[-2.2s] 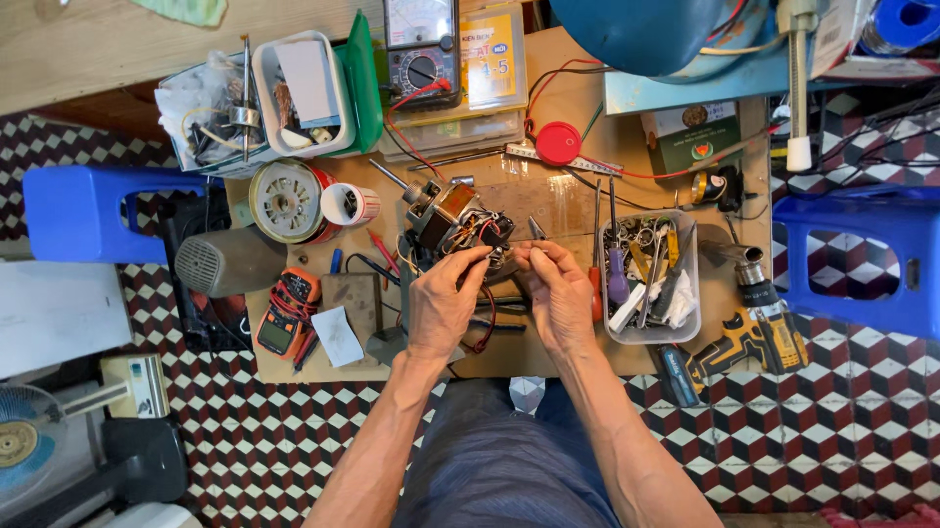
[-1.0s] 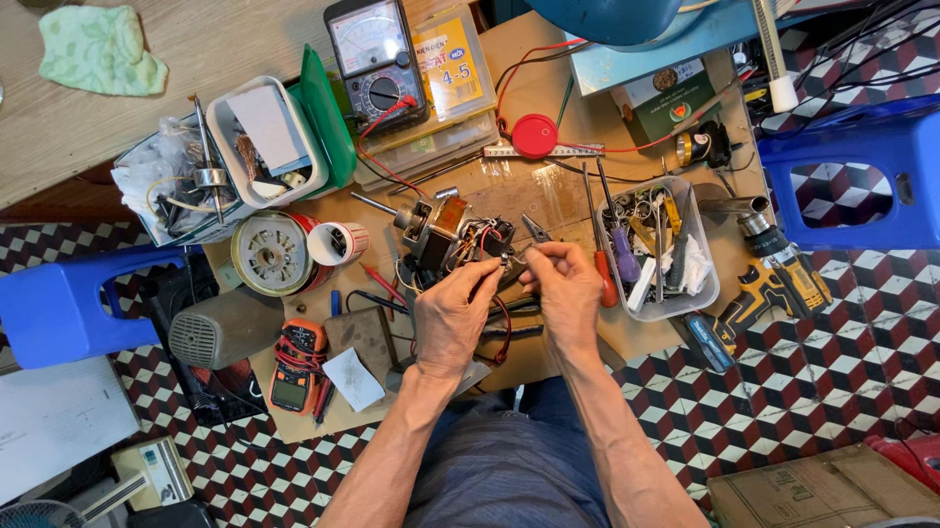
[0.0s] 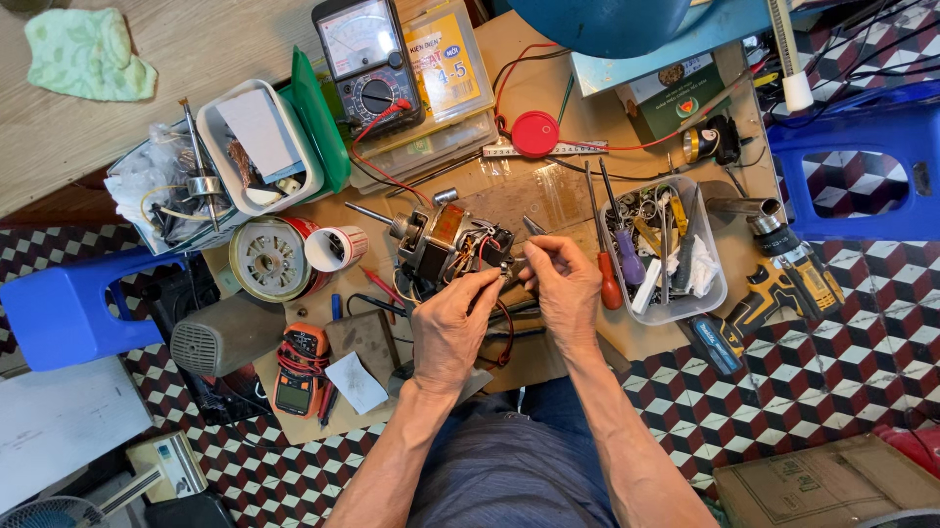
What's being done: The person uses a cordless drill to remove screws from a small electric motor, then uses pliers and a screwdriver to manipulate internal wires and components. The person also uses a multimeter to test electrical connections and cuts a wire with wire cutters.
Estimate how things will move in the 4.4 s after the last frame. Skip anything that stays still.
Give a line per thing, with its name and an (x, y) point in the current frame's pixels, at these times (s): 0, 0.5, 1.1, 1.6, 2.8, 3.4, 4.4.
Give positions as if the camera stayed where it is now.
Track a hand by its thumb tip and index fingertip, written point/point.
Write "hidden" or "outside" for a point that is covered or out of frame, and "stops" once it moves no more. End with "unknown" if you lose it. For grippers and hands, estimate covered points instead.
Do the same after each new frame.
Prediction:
right hand: (530, 251)/(528, 245) (539, 254)/(538, 238) (532, 266)/(535, 241) (539, 262)/(535, 247) (521, 272)/(521, 265) (539, 257)/(533, 250) (522, 266)/(520, 257)

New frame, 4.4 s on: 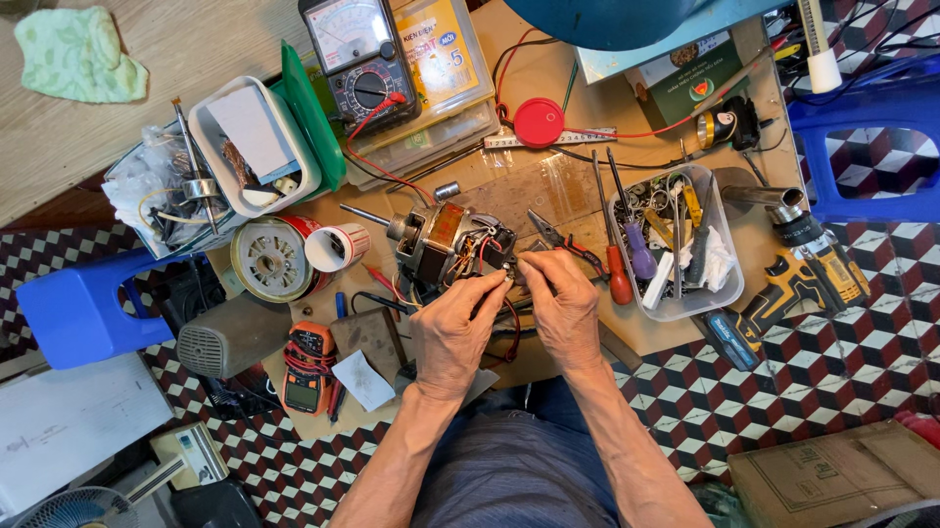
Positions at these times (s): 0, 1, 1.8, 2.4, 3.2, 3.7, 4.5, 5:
right hand: (524, 266)/(522, 256) (538, 269)/(528, 264) (536, 267)/(542, 251) (522, 271)/(517, 268) stops

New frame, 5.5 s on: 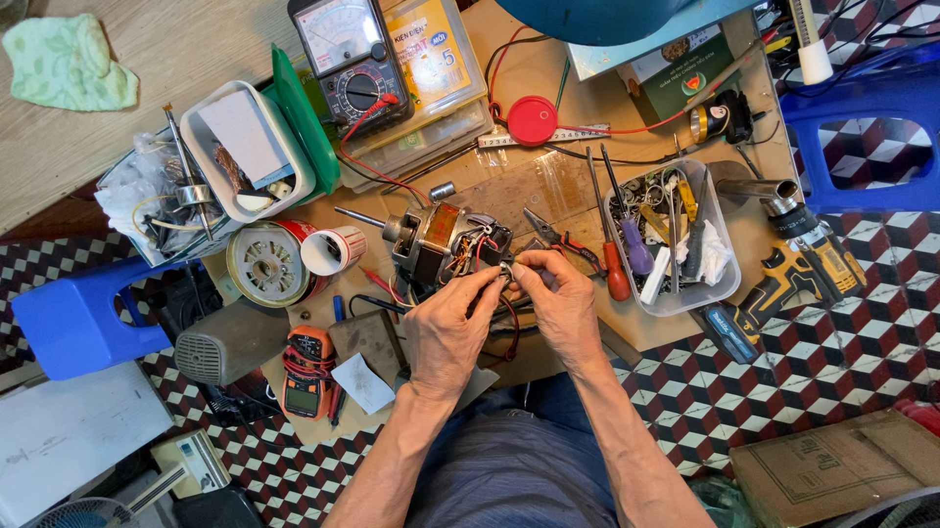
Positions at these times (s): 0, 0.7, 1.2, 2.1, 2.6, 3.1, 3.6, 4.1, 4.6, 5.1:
thin motor lead wires: (507, 268) (508, 263) (512, 261) (529, 253) (534, 246) (540, 239) (546, 232) (512, 267) stops
left hand: (498, 285)/(493, 269) (484, 250)/(491, 201) (497, 258)/(508, 225) (509, 242)/(506, 243) (529, 255)/(539, 241) (511, 248)/(511, 238) (530, 228)/(519, 222) (501, 295)/(493, 269) (502, 298)/(495, 287) (518, 291)/(514, 281)
right hand: (516, 271)/(516, 261) (519, 267)/(529, 258) (522, 264)/(529, 256) (525, 258)/(534, 248) (532, 259)/(537, 253) (529, 258)/(529, 248) (525, 252)/(528, 246) (527, 246)/(524, 244) (533, 251)/(531, 252) (523, 276)/(519, 264)

